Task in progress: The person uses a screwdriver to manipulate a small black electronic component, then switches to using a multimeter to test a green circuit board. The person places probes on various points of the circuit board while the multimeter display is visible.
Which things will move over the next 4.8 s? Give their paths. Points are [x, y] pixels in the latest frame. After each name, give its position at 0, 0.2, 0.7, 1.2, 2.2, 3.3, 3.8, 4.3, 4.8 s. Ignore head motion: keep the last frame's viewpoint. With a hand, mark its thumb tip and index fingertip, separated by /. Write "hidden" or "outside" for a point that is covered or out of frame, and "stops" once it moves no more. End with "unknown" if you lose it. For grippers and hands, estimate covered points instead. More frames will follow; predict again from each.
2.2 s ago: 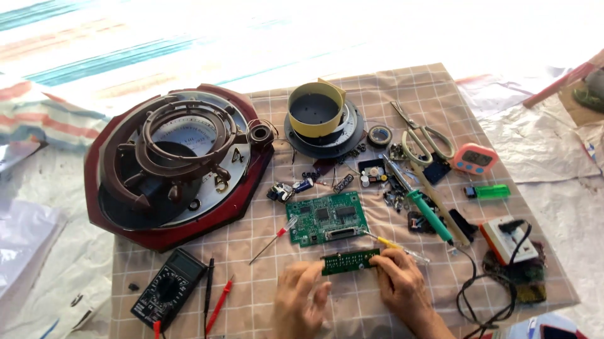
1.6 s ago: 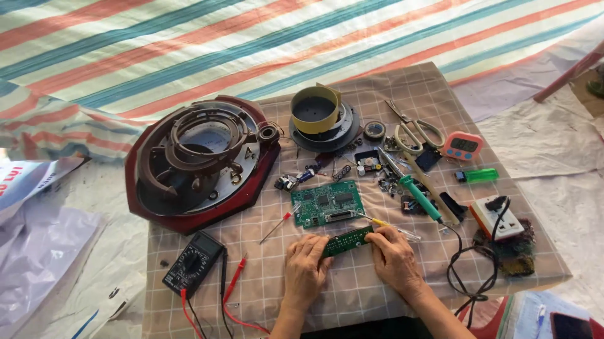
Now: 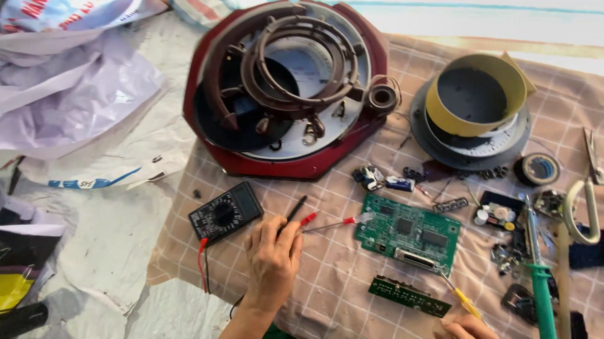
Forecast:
large green circuit board with connector: [409, 235] [409, 235] [409, 235] [409, 235] [408, 231] [396, 262] [395, 277] stops
narrow green circuit board: [409, 296] [406, 294] [394, 285] [491, 261] [495, 273] stops
red and clear screwdriver: [348, 221] [348, 221] [348, 221] [348, 221] outside outside outside [496, 338] [469, 306]
black multimeter probe: [293, 213] [291, 209] [296, 203] [305, 218] stops
red multimeter probe: [305, 221] [308, 218] [310, 216] [320, 231] stops
left hand: [299, 232]/[298, 222] [316, 238]/[320, 217] [319, 228]/[317, 226] [319, 234]/[314, 234] [425, 276]/[439, 253] [368, 288]/[389, 227] [370, 310]/[387, 247] [386, 309]/[380, 257] [388, 319]/[382, 263]
right hand: [444, 333]/[447, 329] [434, 316]/[433, 308] [420, 309]/[414, 290] [499, 296]/[507, 276] outside outside outside outside [470, 328]/[458, 310]

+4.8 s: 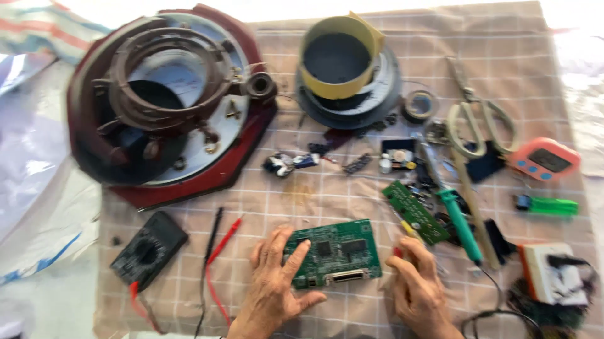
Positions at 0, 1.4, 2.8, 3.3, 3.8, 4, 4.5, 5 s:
black multimeter probe: [214, 233] [208, 247] hidden hidden hidden [337, 289] [315, 273] [294, 257]
red multimeter probe: [225, 240] [211, 245] hidden hidden [370, 286] [352, 298] [392, 287] [394, 261]
left hand: [327, 295]/[307, 244] [213, 262]/[207, 255] [133, 258]/[133, 246] [135, 257]/[137, 246] outside [360, 333]/[348, 336] [287, 315]/[298, 320] [266, 272]/[274, 266]
right hand: [404, 272]/[389, 260] [399, 290]/[392, 285] unknown

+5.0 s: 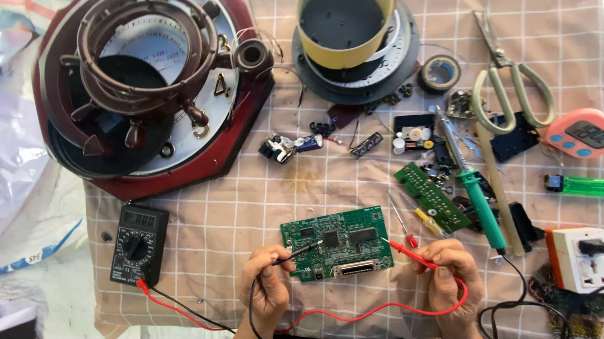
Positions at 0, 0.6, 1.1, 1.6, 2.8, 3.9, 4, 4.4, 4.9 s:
red multimeter probe: [410, 253] [393, 248] [400, 246] [413, 246] [412, 250] [401, 248] stops
left hand: [266, 269]/[275, 262] [274, 261]/[275, 255] [285, 266]/[281, 257] [270, 259]/[271, 250] [272, 268]/[273, 259] [280, 264]/[285, 258] stops
right hand: [442, 270]/[435, 264] [415, 270]/[411, 265] [407, 262]/[416, 261] [438, 267]/[424, 262] [453, 273]/[436, 263] [441, 268]/[425, 262] [441, 267]/[425, 262] [440, 267]/[424, 262] [434, 270]/[420, 265]

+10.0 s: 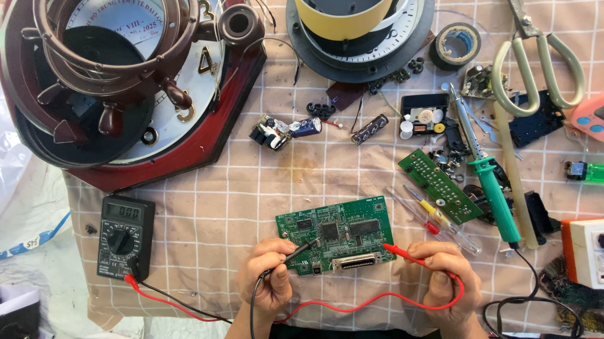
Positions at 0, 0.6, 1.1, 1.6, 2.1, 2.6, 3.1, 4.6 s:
black multimeter probe: [296, 251] [300, 256] [300, 256] [303, 258] [304, 257] [306, 257] [300, 260] [305, 261]
red multimeter probe: [404, 254] [399, 252] [398, 253] [395, 255] [390, 254] [388, 254] [389, 254] [409, 251]
left hand: [279, 268]/[282, 260] [281, 271]/[285, 265] [282, 271]/[286, 264] [286, 271]/[290, 264] [287, 271]/[293, 264] [291, 270]/[296, 263] [284, 276]/[288, 269] [292, 279]/[295, 270]
right hand: [442, 270]/[428, 266] [436, 268]/[422, 267] [434, 269]/[421, 267] [431, 270]/[420, 266] [427, 269]/[416, 266] [423, 270]/[412, 266] [423, 271]/[413, 265] [447, 270]/[436, 262]

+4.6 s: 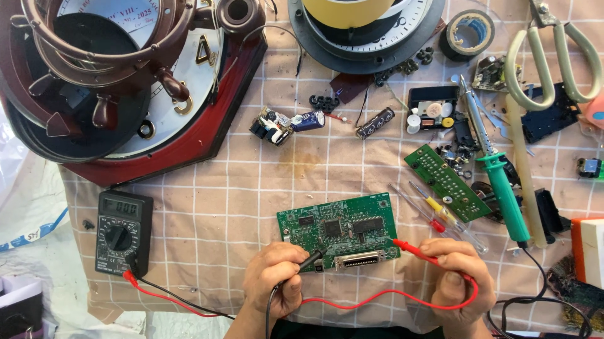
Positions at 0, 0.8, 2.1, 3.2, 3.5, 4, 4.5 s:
black multimeter probe: [307, 262] [307, 262] [296, 259] stops
red multimeter probe: [414, 250] [411, 250] [410, 255] [396, 256] [396, 256] [387, 259] [385, 257]
left hand: [293, 281]/[297, 270] [294, 279]/[297, 268] [282, 277]/[282, 269] [282, 274]/[280, 266] stops
right hand: [454, 271]/[442, 263] [449, 273]/[436, 265] [450, 274]/[435, 268] [432, 269]/[420, 268] [433, 270]/[421, 270] [424, 271]/[413, 269] [422, 273]/[411, 270]

